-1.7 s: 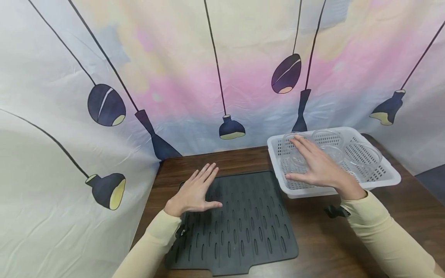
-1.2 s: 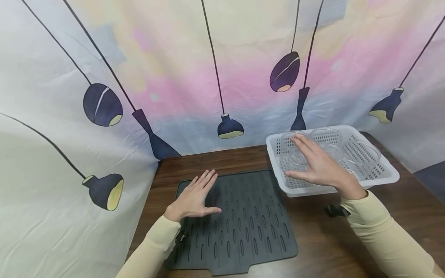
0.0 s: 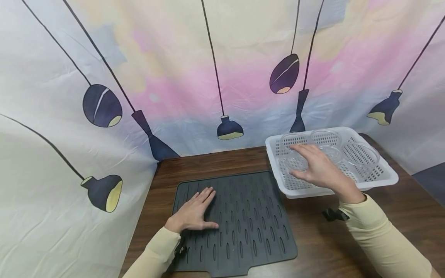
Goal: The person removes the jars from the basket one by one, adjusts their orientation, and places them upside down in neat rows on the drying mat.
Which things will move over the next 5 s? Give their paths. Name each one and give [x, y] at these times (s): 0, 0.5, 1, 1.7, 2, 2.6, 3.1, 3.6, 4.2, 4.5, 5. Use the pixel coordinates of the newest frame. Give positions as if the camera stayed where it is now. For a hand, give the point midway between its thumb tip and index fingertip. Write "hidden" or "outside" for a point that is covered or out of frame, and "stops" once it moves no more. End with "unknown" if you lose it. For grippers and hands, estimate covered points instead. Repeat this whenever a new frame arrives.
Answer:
clear plastic jar: [293, 168] [293, 168] [293, 168] [293, 168] [293, 169] [291, 169] [291, 168] [291, 165] [289, 162] [287, 160] [285, 159]
right hand: [286, 160] [285, 161] [286, 162] [285, 168] [286, 170] [285, 171] [285, 169] [284, 165] [281, 163] [280, 161] [278, 161]

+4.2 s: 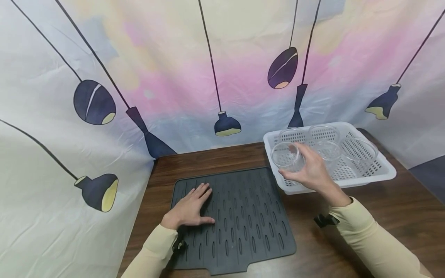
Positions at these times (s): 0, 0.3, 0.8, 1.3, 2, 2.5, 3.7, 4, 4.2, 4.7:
clear plastic jar: [288, 159] [286, 157] [284, 156] [282, 156] [277, 156] [273, 155] [266, 157] [264, 158] [262, 158] [259, 160]
left hand: [208, 205] [207, 200] [209, 193] [214, 187] [219, 182] [222, 177] [225, 165] [227, 163] [229, 163] [234, 161]
right hand: [280, 160] [278, 158] [277, 158] [274, 157] [268, 156] [265, 156] [257, 158] [255, 159] [253, 160] [249, 161]

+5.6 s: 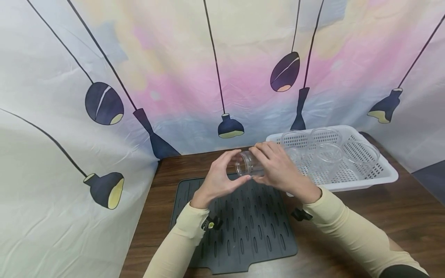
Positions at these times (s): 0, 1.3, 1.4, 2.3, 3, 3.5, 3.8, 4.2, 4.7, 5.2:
clear plastic jar: [256, 162] [256, 158] [256, 158] [256, 155] [255, 154] [256, 153] stops
left hand: [241, 164] [230, 161] [230, 161] [227, 160] [226, 161] [224, 161] [220, 169] [212, 181] [207, 195] [205, 204]
right hand: [246, 165] [279, 138] [281, 138] [277, 143] [279, 143] [280, 141] [282, 139] [280, 136] [276, 137] [266, 137]

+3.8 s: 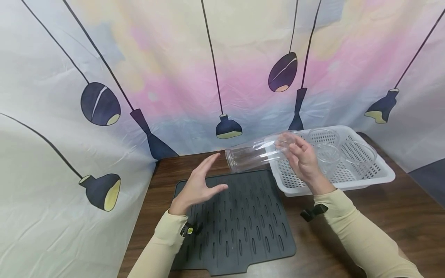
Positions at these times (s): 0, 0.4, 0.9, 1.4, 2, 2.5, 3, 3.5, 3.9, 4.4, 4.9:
clear plastic jar: [256, 154] [255, 153] [257, 153] [256, 154] [254, 157] [252, 160] [255, 162] stops
left hand: [218, 170] [209, 182] [205, 196] [203, 205] [202, 211] stops
right hand: [280, 139] [278, 137] [274, 137] [264, 138] [254, 141] [248, 145] [246, 148] [246, 149] [245, 149] [246, 148] [255, 137]

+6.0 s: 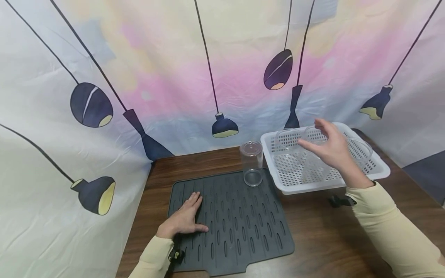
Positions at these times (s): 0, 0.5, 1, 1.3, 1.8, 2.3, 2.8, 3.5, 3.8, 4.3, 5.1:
clear plastic jar: [318, 159] [318, 159] [318, 159] [318, 159] [318, 159] [320, 158] [319, 159] [319, 158] [320, 155] [320, 151] [314, 144]
right hand: [303, 130] [314, 136] [315, 140] [315, 143] [316, 149] [314, 153] [312, 158] [312, 157] [313, 154] [313, 152] [306, 144]

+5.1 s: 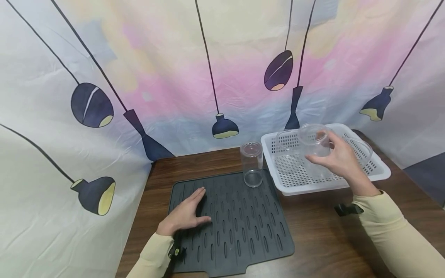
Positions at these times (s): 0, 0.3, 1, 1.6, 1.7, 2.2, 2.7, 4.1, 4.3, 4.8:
clear plastic jar: [314, 145] [311, 142] [303, 138] [294, 138] [293, 138] [288, 140] [283, 143] [261, 155] [260, 156] [256, 158]
left hand: [203, 205] [206, 198] [214, 184] [218, 175] [219, 174] [225, 170] [231, 166] [238, 159] stops
right hand: [306, 145] [304, 144] [295, 141] [288, 140] [287, 140] [284, 141] [278, 143] [257, 156] [255, 157] [251, 159]

